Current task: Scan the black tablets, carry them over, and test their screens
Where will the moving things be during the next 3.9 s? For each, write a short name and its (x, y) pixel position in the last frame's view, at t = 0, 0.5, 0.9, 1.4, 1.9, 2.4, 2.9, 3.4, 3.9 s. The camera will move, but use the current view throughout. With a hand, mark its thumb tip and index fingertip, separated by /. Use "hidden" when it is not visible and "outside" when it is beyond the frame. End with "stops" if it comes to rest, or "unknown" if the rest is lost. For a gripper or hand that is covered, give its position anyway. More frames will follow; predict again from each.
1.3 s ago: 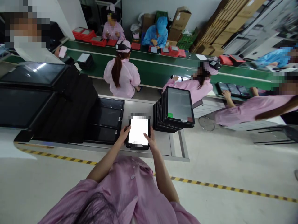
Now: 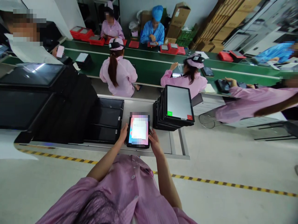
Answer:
left hand: (128, 123)/(130, 126) (130, 124)/(130, 126) (129, 124)/(130, 126) (130, 124)/(130, 127) (130, 124)/(131, 126) (130, 124)/(131, 126) (130, 125)/(130, 126) (133, 127)/(131, 125) (133, 128)/(130, 125)
right hand: (149, 135)/(151, 127) (135, 138)/(132, 135) (133, 145)/(131, 139) (132, 146)/(130, 141) (137, 144)/(135, 139) (135, 145)/(133, 138) (146, 132)/(146, 126) (143, 130)/(143, 125) (137, 135)/(136, 129)

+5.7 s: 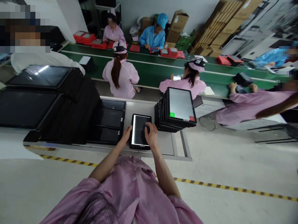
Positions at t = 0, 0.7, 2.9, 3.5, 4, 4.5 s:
right hand: (146, 127)/(146, 123) (144, 126)/(143, 121) (144, 125)/(143, 120) (141, 128)/(140, 123) (150, 136)/(150, 133) (145, 132)/(143, 130)

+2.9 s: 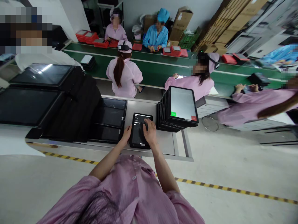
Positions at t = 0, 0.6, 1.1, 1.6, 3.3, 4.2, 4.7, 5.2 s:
black tablet: (141, 131) (141, 131) (141, 131) (137, 132) (189, 103) stops
left hand: (132, 124)/(134, 126) (133, 124)/(134, 127) (132, 129)/(133, 129) (128, 127)/(127, 125) (126, 127)/(128, 131) (129, 141)/(132, 147) (130, 140)/(130, 146) (128, 131)/(127, 137)
right hand: (144, 124)/(143, 119) (142, 127)/(141, 122) (150, 136)/(151, 133) (145, 131)/(144, 129) unknown

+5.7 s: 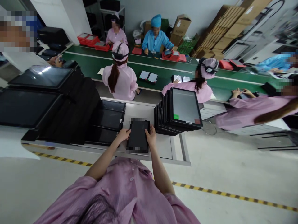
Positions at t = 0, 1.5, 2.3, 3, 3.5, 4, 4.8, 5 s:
left hand: (130, 130)/(130, 135) (128, 141)/(130, 146) (127, 139)/(128, 140) (129, 139)/(128, 146) (130, 138)/(128, 144) stops

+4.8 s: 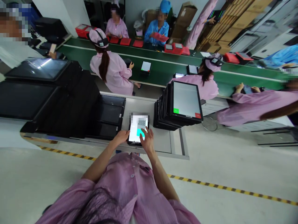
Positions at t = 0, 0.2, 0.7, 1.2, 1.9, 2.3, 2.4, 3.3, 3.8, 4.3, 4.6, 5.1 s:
left hand: (130, 131)/(129, 137) (129, 131)/(129, 136) (131, 125)/(130, 132) (131, 126)/(130, 132) (130, 126)/(130, 133) (131, 126)/(130, 133) (131, 126)/(129, 133) (132, 127)/(129, 131) stops
right hand: (141, 133)/(140, 129) (144, 133)/(145, 127) (146, 132)/(150, 127) (144, 133)/(145, 126) (145, 133)/(151, 127) (143, 130)/(144, 124) (142, 130)/(142, 124) (137, 133)/(135, 128) (145, 129)/(145, 124) (144, 129)/(144, 125) (145, 128)/(145, 124) (142, 124)/(141, 120)

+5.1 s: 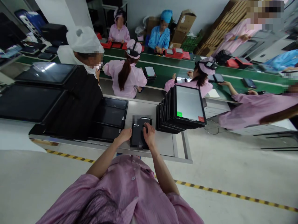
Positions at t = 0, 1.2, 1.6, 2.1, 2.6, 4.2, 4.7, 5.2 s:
black tablet: (141, 132) (141, 132) (141, 132) (141, 132) (141, 132) (140, 132) (199, 93) (194, 99)
right hand: (144, 127)/(144, 123) (152, 131)/(152, 126) (152, 131)/(152, 126) (147, 130)/(150, 124) (142, 127)/(141, 121) (147, 129)/(148, 131) (218, 93)/(217, 89) (211, 94)/(211, 94)

